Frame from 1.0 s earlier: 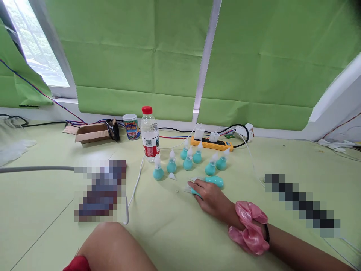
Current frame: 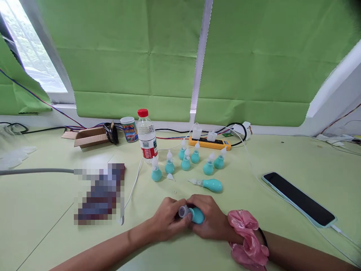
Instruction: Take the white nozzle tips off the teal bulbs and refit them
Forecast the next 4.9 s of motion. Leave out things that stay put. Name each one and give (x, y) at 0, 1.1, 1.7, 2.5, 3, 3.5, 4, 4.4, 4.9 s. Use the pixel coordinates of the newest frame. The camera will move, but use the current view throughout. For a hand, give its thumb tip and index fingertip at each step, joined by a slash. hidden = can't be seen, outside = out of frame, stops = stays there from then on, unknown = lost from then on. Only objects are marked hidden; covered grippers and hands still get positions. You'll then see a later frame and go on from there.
teal rubber bulb: (196, 215) (198, 201) (201, 187) (204, 188) stops
teal rubber bulb: (213, 185) (213, 185) (214, 184) (215, 183) (216, 183) (215, 181) (203, 199) (204, 208) (206, 209)
clear plastic tube: (184, 212) (183, 189) (183, 187) stops
clear plastic tube: (200, 183) hidden hidden (201, 177) (203, 178) (196, 176) (185, 200) (184, 207) (184, 211)
white nozzle tip: (192, 181) hidden hidden hidden hidden (187, 173) (174, 201) (176, 207) (171, 187)
left hand: (191, 214)/(182, 218) (177, 193)/(181, 186) (179, 198)/(186, 188) (177, 196)/(181, 196) (176, 191)/(181, 192) (175, 189)/(180, 190) (168, 192)/(180, 191) (176, 191)/(173, 214) (172, 181)/(165, 193)
right hand: (190, 217)/(188, 211) (187, 203)/(190, 200) (192, 183)/(194, 178) (206, 175)/(204, 175) (215, 186)/(215, 186) (209, 182)/(202, 176) (201, 203)/(189, 195) (191, 213)/(187, 203) (191, 217)/(189, 207)

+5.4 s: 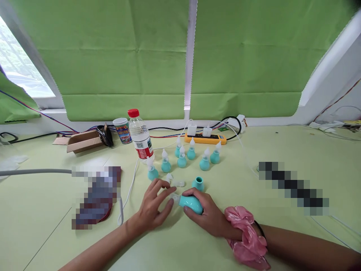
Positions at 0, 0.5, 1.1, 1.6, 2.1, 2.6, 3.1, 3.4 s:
teal rubber bulb: (191, 204) (193, 203) (193, 202) (193, 202) (194, 202) (191, 205) (190, 227) (207, 204)
clear plastic tube: (176, 199) (180, 196) (179, 194) (180, 194) (179, 194) (174, 200) (174, 227) hidden
left hand: (171, 197)/(177, 188) (172, 198)/(178, 197) (174, 196)/(177, 195) (172, 199)/(176, 199) (164, 182)/(164, 185) (167, 188)/(173, 187) (182, 207)/(171, 234) (180, 201)/(175, 206)
right hand: (187, 209)/(184, 198) (187, 206)/(189, 199) (188, 204)/(189, 198) (188, 204)/(188, 199) (188, 206)/(188, 200) (187, 210)/(184, 201) (183, 239)/(184, 228) (205, 223)/(195, 208)

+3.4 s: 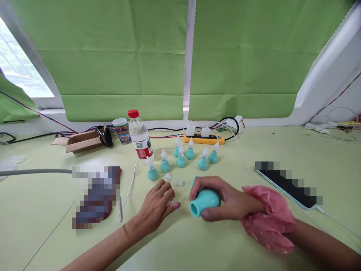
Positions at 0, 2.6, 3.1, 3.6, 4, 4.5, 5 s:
teal rubber bulb: (205, 202) (197, 187) (197, 187) (197, 187) (197, 187) (197, 187) hidden
teal rubber bulb: (165, 166) (165, 166) (165, 166) (165, 166) (163, 162) (164, 215) (158, 211)
white nozzle tip: (163, 152) (163, 152) (163, 152) (163, 152) (169, 168) (178, 195) hidden
clear plastic tube: (164, 158) (164, 158) (164, 158) (166, 157) (168, 156) (173, 206) (160, 190)

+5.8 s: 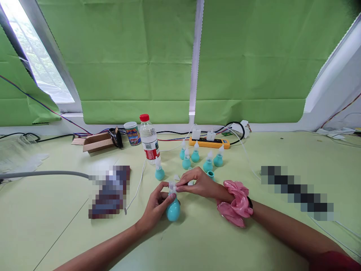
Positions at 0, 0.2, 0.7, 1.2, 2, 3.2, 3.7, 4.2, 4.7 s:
left hand: (175, 193)/(173, 190) (175, 193)/(172, 190) (174, 192)/(171, 190) (175, 194)/(169, 193) (173, 191)/(167, 191) (176, 198)/(169, 196) stops
right hand: (177, 191)/(174, 189) (176, 188)/(174, 189) (177, 189)/(175, 191) (176, 189)/(175, 191) (177, 191)/(174, 191) (178, 193)/(177, 197) (178, 194)/(178, 199) (176, 195)/(173, 196) (178, 195)/(174, 196)

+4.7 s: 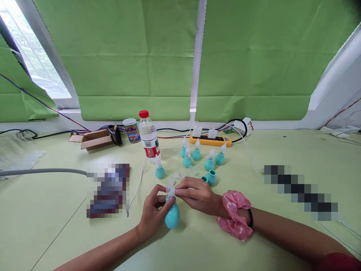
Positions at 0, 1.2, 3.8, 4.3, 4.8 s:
teal rubber bulb: (172, 216) (170, 213) (169, 199) stops
clear plastic tube: (171, 190) (171, 187) (179, 193) (180, 198) (180, 196)
left hand: (174, 196)/(168, 197) (172, 190)/(168, 192) (177, 198)/(178, 193) (169, 199)/(174, 193) (174, 199)/(173, 195)
right hand: (179, 195)/(175, 197) (180, 194)/(184, 197) unknown

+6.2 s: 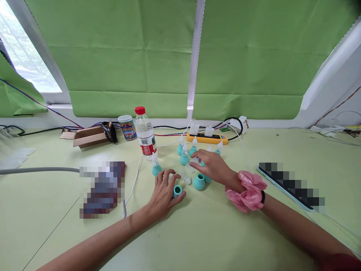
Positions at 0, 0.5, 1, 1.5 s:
teal rubber bulb: (177, 192) (177, 190) (178, 186) (176, 183)
teal bulb with white nozzle: (184, 159) (184, 159) (184, 159) (189, 153)
left hand: (183, 191)/(181, 180) (182, 192)/(180, 183) (180, 189)/(183, 181) (173, 191)/(173, 181)
right hand: (191, 163)/(192, 159) (188, 169)/(186, 162) (185, 166)/(181, 155) (184, 158)/(187, 149)

